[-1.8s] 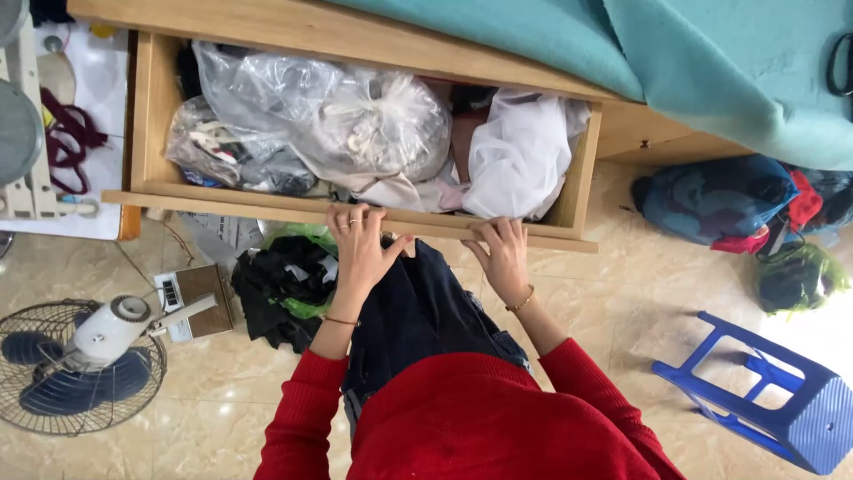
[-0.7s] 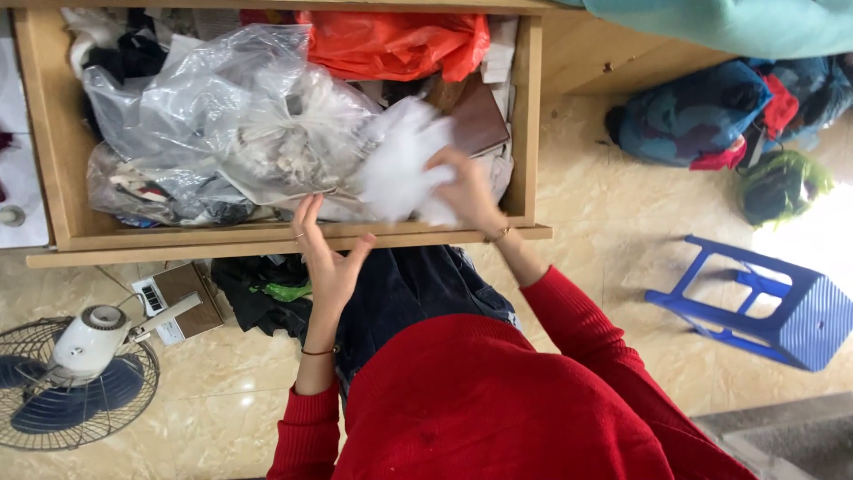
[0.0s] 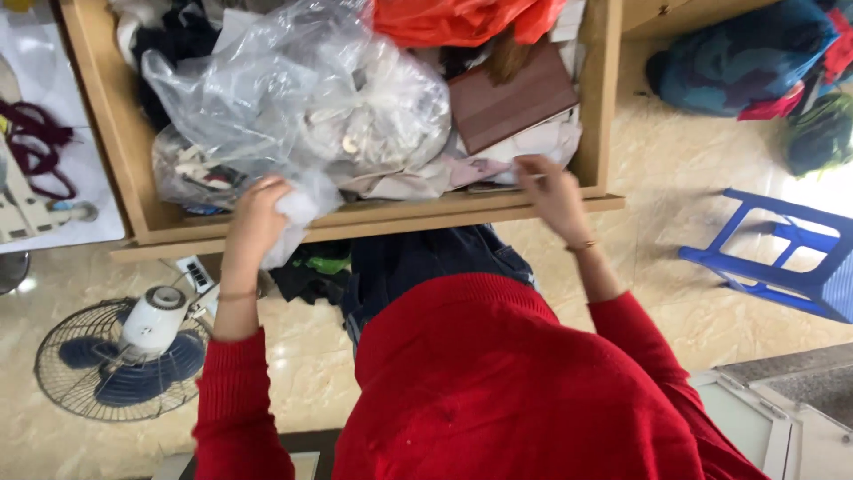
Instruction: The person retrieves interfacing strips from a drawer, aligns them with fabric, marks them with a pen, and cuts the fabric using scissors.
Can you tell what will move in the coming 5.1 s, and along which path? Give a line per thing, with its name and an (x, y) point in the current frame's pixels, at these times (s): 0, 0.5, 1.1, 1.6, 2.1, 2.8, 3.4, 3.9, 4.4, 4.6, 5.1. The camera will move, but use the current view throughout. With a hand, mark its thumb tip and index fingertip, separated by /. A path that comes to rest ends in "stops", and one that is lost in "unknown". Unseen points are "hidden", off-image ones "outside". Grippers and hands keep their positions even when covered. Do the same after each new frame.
white sheer fabric bundle: (301, 211) (273, 196) (283, 157) stops
brown leather notebook: (513, 96) (513, 96) (514, 87) (527, 109) (332, 102) (207, 100) (214, 114) stops
curved off-white interfacing strip: hidden hidden hidden hidden (561, 71) (561, 71) (559, 79) (572, 81) (599, 139) (672, 103) (705, 47)
curved beige template strip: hidden hidden hidden hidden hidden hidden hidden hidden hidden (502, 190) (524, 113)
left hand: (284, 216)/(292, 190) (318, 195)/(315, 181) (427, 164)/(433, 134) (405, 159)/(413, 121) (305, 110)/(292, 82) (186, 100)/(155, 77) (339, 185)/(309, 139) (352, 219)/(355, 202) (497, 165)/(497, 151) (507, 157)/(502, 157) (490, 57)/(489, 44)
right hand: (518, 175)/(514, 159) (508, 168)/(531, 142) (512, 91)/(554, 80) (552, 125)/(566, 110) (382, 145)/(385, 102) (543, 133)/(557, 101) (553, 118)/(564, 97) (573, 114)/(560, 111) (642, 187)/(630, 167) (693, 190)/(703, 163) (624, 150)/(636, 128)

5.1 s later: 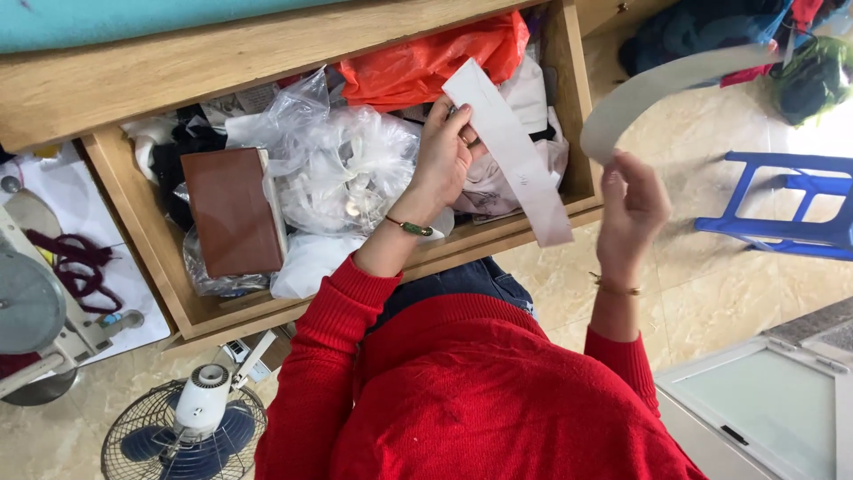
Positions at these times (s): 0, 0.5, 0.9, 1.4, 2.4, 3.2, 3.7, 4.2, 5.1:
wooden drawer: (349, 173) (349, 173) (349, 173) (342, 183) (310, 88) hidden hidden hidden hidden
curved off-white interfacing strip: (660, 80) (462, 153) (492, 136) (493, 156) hidden hidden hidden hidden hidden
curved beige template strip: (510, 149) (506, 170) (373, 118) (263, 260) (331, 197) (369, 42) outside (398, 64) outside
teal table cover cloth: (133, 20) (133, 20) (133, 20) (133, 20) (133, 20) outside outside outside outside
left hand: (468, 108)/(464, 96) (447, 113)/(444, 102) (313, 94)/(304, 88) (169, 270)/(174, 248) (245, 184)/(243, 164) (293, 56)/(276, 30) outside (331, 43)/(334, 29) outside
right hand: (611, 172)/(616, 153) (563, 170)/(555, 164) (552, 165)/(547, 161) (461, 266)/(460, 232) (409, 84)/(433, 26) outside (485, 105)/(468, 93) outside outside

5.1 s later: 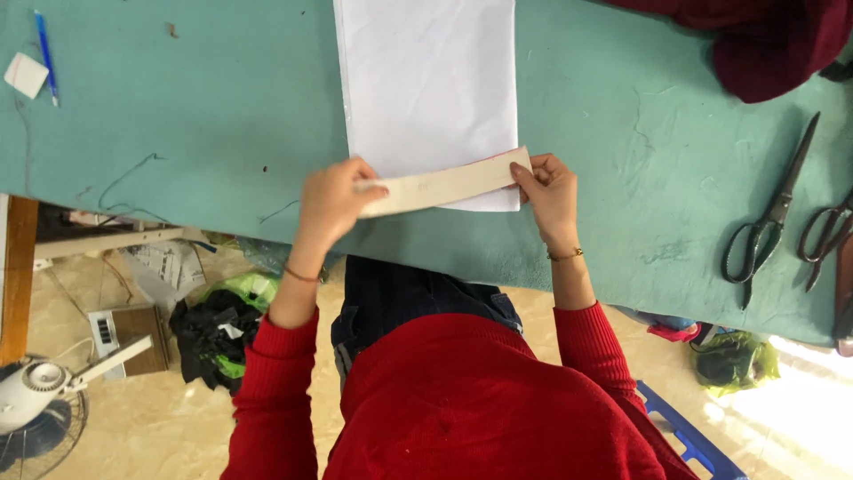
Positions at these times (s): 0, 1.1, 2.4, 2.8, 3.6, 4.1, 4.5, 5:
curved beige template strip: (446, 185) (435, 178) (439, 148) (482, 125) (384, 127) (438, 167) (435, 184) (435, 178)
left hand: (389, 196)/(378, 186) (330, 149)/(339, 136) (334, 138)/(342, 149) (408, 200)/(393, 128) (381, 149)/(370, 115) (388, 171)/(342, 142) (444, 231)/(448, 186) (455, 238)/(457, 186)
right hand: (514, 168)/(518, 169) (513, 179)/(519, 190) (542, 168)/(545, 175) (575, 145)/(583, 152) (422, 250)/(426, 183) (504, 189)/(507, 207) (497, 201)/(514, 216) (482, 221)/(501, 196)

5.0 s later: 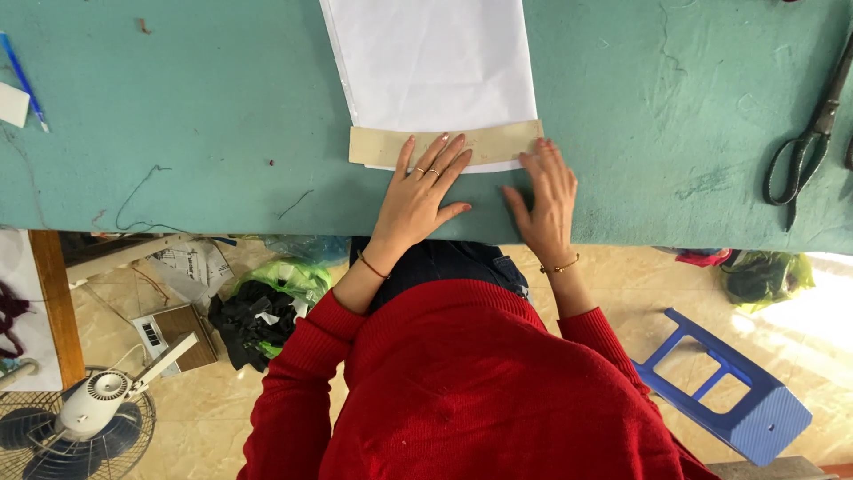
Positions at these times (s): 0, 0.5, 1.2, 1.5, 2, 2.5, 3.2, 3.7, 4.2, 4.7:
left hand: (475, 206)/(471, 151) (476, 222)/(464, 165) (474, 216)/(462, 158) (474, 215)/(463, 160) (474, 216)/(463, 160) (479, 206)/(477, 154) (479, 208)/(474, 153) (472, 215)/(456, 158) (433, 202)/(410, 151) (457, 173)/(406, 147)
right hand: (502, 185)/(519, 155) (497, 186)/(513, 156) (508, 183)/(516, 166) (495, 189)/(516, 160) (504, 183)/(524, 158) (516, 192)/(531, 171) (498, 181)/(513, 145) (503, 176)/(509, 148) stops

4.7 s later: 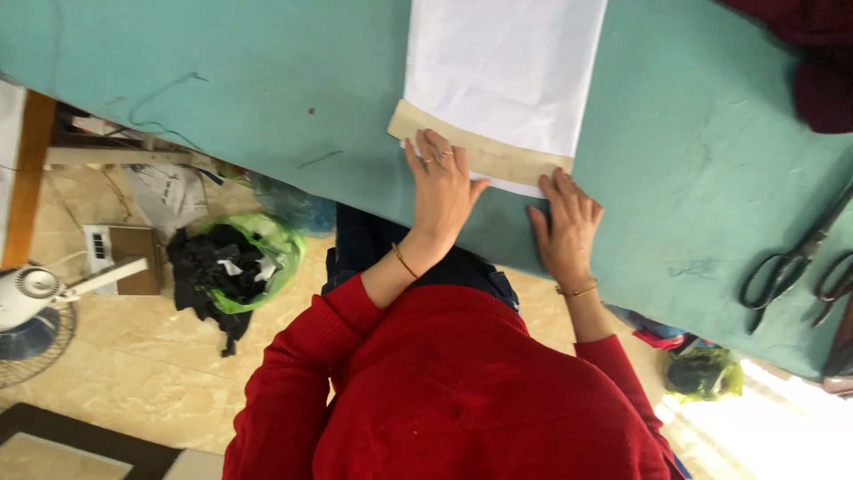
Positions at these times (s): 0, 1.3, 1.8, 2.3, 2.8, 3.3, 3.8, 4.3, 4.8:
curved beige template strip: (480, 153) (483, 149) (440, 123) (491, 140) (487, 136) stops
blue pen: hidden hidden hidden outside outside (433, 41) (480, 49) (442, 67) (513, 103)
left hand: (486, 185)/(448, 144) (536, 162)/(443, 121) (523, 153)/(456, 112) (536, 154)/(447, 110) (532, 147)/(439, 108) (532, 151)/(445, 112) stops
right hand: (529, 208)/(542, 179) (557, 57)/(549, 34) unknown

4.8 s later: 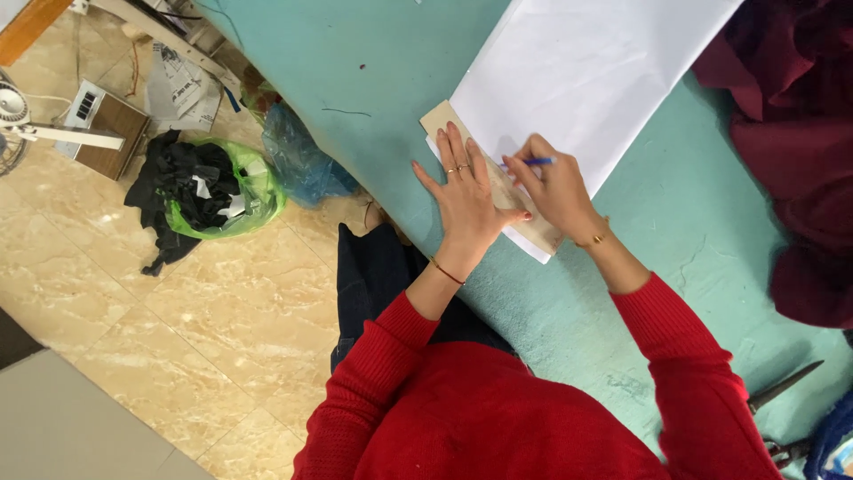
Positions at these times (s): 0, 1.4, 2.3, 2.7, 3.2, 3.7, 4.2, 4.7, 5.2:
curved beige template strip: (490, 183) (494, 181) (508, 197) (487, 204) (489, 208) (490, 207) (490, 203) (497, 198) (514, 206)
blue pen: (530, 163) (560, 259) (569, 257) (473, 219) (439, 166) (481, 211) (550, 278) (544, 315) (541, 320)
left hand: (528, 216)/(470, 142) (497, 195)/(473, 147) (482, 182)/(492, 210) (475, 186)/(494, 223) (467, 184)/(502, 226) (466, 182)/(505, 225) (467, 173)/(507, 220) (469, 187)/(505, 220) (521, 218)/(550, 241)
right hand: (502, 163)/(511, 167) (543, 257)/(539, 262) (562, 250)/(546, 245) (471, 216)/(473, 219) (434, 163)/(432, 160) (479, 203)/(477, 203) (556, 265)/(544, 267) (535, 275)/(553, 246) (531, 274)/(547, 250)

